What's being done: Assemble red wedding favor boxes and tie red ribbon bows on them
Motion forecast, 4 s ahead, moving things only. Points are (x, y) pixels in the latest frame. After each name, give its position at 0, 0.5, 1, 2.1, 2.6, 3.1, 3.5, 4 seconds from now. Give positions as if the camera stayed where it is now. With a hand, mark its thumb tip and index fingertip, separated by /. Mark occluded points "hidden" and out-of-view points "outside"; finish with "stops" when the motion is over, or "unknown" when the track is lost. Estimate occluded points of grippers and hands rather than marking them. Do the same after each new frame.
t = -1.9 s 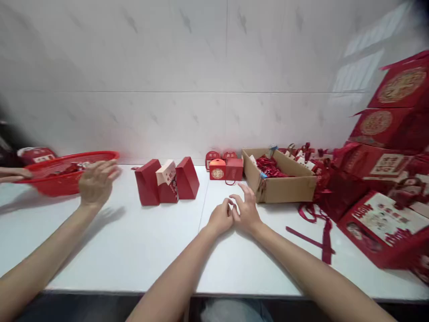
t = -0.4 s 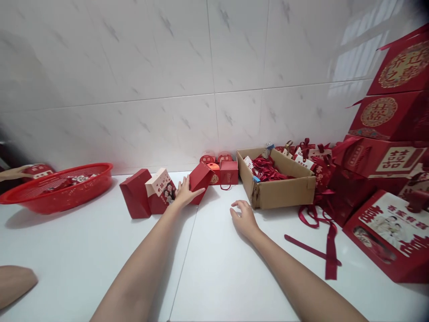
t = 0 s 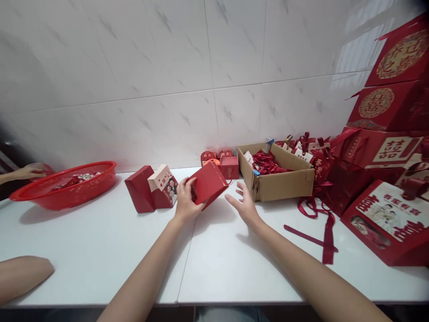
red favor box with window: (209, 182) (219, 200) (216, 209) (223, 202) (223, 201) (218, 203) (215, 195) (225, 227)
left hand: (206, 200)/(196, 180) (213, 209)/(209, 190) (226, 226)/(219, 196) (215, 206)/(213, 201) (212, 205)/(211, 201) (216, 211)/(214, 204) (215, 214)/(206, 194) (211, 198)/(216, 193)
right hand: (226, 197)/(236, 183) (228, 199)/(228, 186) (223, 212)/(223, 192) (238, 195)/(234, 192) (237, 196)/(234, 194) (227, 204)/(223, 201) (213, 222)/(220, 193) (232, 196)/(227, 193)

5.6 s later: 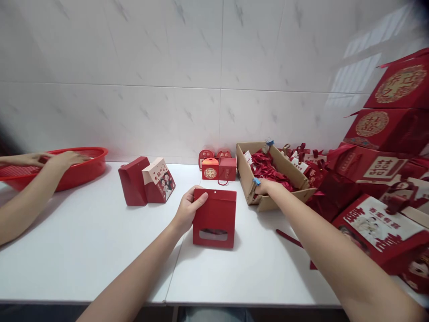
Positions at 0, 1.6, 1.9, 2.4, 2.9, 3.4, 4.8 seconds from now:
wedding couple printed card: hidden hidden (260, 156) (251, 147) (228, 165) (224, 176) (220, 187)
left hand: (208, 194)/(204, 198) (207, 194)/(203, 200) (207, 195)/(204, 199) (206, 195)/(205, 197) (211, 198)/(209, 202) (213, 200)/(211, 203) (212, 199)/(212, 197)
right hand: (247, 176)/(248, 172) (244, 164)/(245, 161) (262, 149)/(262, 149) (261, 139)/(261, 140) (234, 147)/(236, 147) (228, 158)/(228, 157) (221, 177)/(219, 172)

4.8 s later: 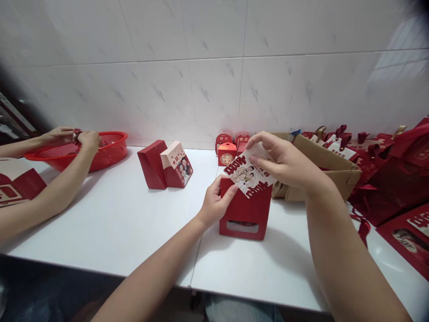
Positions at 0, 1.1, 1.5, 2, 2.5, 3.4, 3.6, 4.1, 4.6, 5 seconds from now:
wedding couple printed card: (250, 173) (261, 150) (262, 160) (253, 162) (249, 163) (248, 207) (250, 207) (256, 198) (242, 200) (244, 200)
left hand: (237, 186)/(236, 184) (238, 186)/(234, 189) (237, 189)/(235, 171) (237, 191)/(232, 166) (235, 187)/(230, 163) (229, 178)/(230, 163) (223, 179)/(225, 162) (234, 183)/(233, 177) (233, 184)/(229, 167) (237, 185)/(235, 176)
right hand: (251, 160)/(248, 154) (267, 125)/(284, 132) (263, 136)/(280, 139) (256, 141)/(265, 144) (256, 146)/(259, 148) (233, 191)/(225, 179) (236, 191)/(228, 178) (256, 188)/(259, 181) (247, 187)/(250, 188) (253, 186)/(254, 190)

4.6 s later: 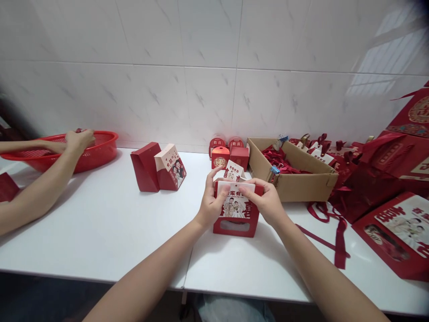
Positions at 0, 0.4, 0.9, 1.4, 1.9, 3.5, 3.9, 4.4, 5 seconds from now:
red favor box with window: (236, 212) (236, 212) (236, 212) (239, 209) (239, 209) (239, 209) (237, 210) (240, 216) (252, 218)
wedding couple printed card: (235, 200) (237, 200) (238, 201) (240, 200) (239, 200) (239, 200) (238, 200) (241, 209) (253, 216)
red ribbon strap: hidden hidden hidden hidden hidden hidden (288, 143) (246, 180) (240, 179)
left hand: (227, 185)/(223, 169) (231, 186)/(228, 178) (232, 187)/(228, 175) (237, 190)/(230, 190) (235, 189)/(228, 191) (235, 188)/(227, 192) (234, 189)/(226, 193) (237, 201)/(232, 201) (245, 214)/(243, 211)
right hand: (239, 188)/(242, 190) (245, 188)/(246, 191) (245, 188)/(247, 191) (247, 187)/(246, 191) (300, 188)/(293, 184) unknown

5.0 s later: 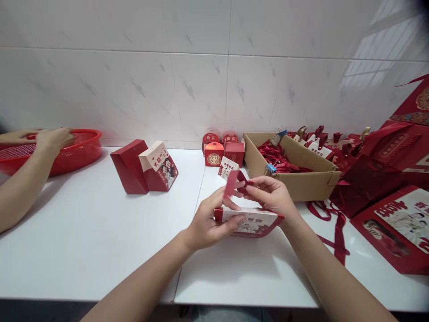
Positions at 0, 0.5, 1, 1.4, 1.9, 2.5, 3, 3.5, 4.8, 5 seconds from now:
red favor box with window: (248, 224) (246, 223) (244, 222) (244, 221) (242, 223) (242, 222) (240, 221) (239, 225) (211, 240) (211, 240)
wedding couple printed card: (249, 222) (246, 220) (244, 220) (243, 220) (242, 222) (241, 220) (240, 218) (245, 227) (241, 241) (241, 241)
red ribbon strap: (234, 179) (250, 178) (244, 186) (242, 183) (244, 183) (244, 182) (241, 184) (273, 190) (210, 178) (209, 181)
left hand: (240, 219)/(238, 216) (238, 214)/(235, 214) (237, 211)/(233, 211) (238, 212)/(234, 211) (237, 215)/(231, 215) (237, 210)/(229, 212) (236, 204)/(226, 208) (230, 216)/(237, 209) (220, 184)/(220, 182) (220, 183)/(215, 183)
right hand: (247, 188)/(249, 184) (248, 189)/(251, 186) (246, 194)/(250, 185) (245, 194)/(251, 187) (246, 196)/(249, 185) (247, 193)/(247, 182) (248, 193)/(248, 183) (252, 188)/(251, 179) (220, 181)/(219, 182) (219, 184)/(218, 183)

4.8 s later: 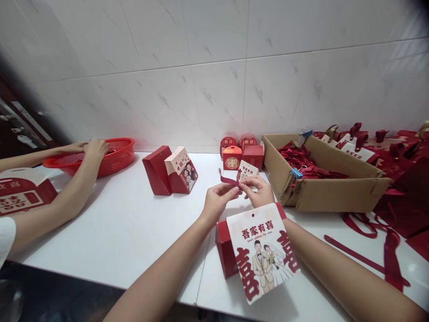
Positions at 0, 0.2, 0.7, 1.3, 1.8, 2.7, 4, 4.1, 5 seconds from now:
red favor box with window: (233, 247) (233, 247) (233, 247) (233, 247) (233, 247) (233, 247) (236, 242) (244, 234) (255, 229)
wedding couple printed card: (262, 251) (262, 251) (262, 251) (262, 251) (262, 251) (262, 251) (261, 229) (259, 223) (256, 215)
red ribbon strap: (229, 182) (228, 185) (225, 188) (225, 187) (225, 188) (220, 178) (223, 180) (226, 179) (259, 186)
left hand: (240, 188)/(239, 186) (240, 187)/(235, 187) (238, 189)/(236, 187) (242, 188)/(237, 186) (238, 189)/(234, 183) (236, 186)/(229, 186) (244, 214)/(250, 204) (247, 206)/(247, 196) (250, 204)/(246, 198)
right hand: (239, 185)/(238, 186) (238, 188)/(237, 187) (241, 190)/(242, 193) (243, 188)/(242, 191) (240, 189)/(239, 192) (237, 187)/(236, 191) (249, 181)/(248, 183) (254, 179)/(254, 182) (272, 187)/(270, 189)

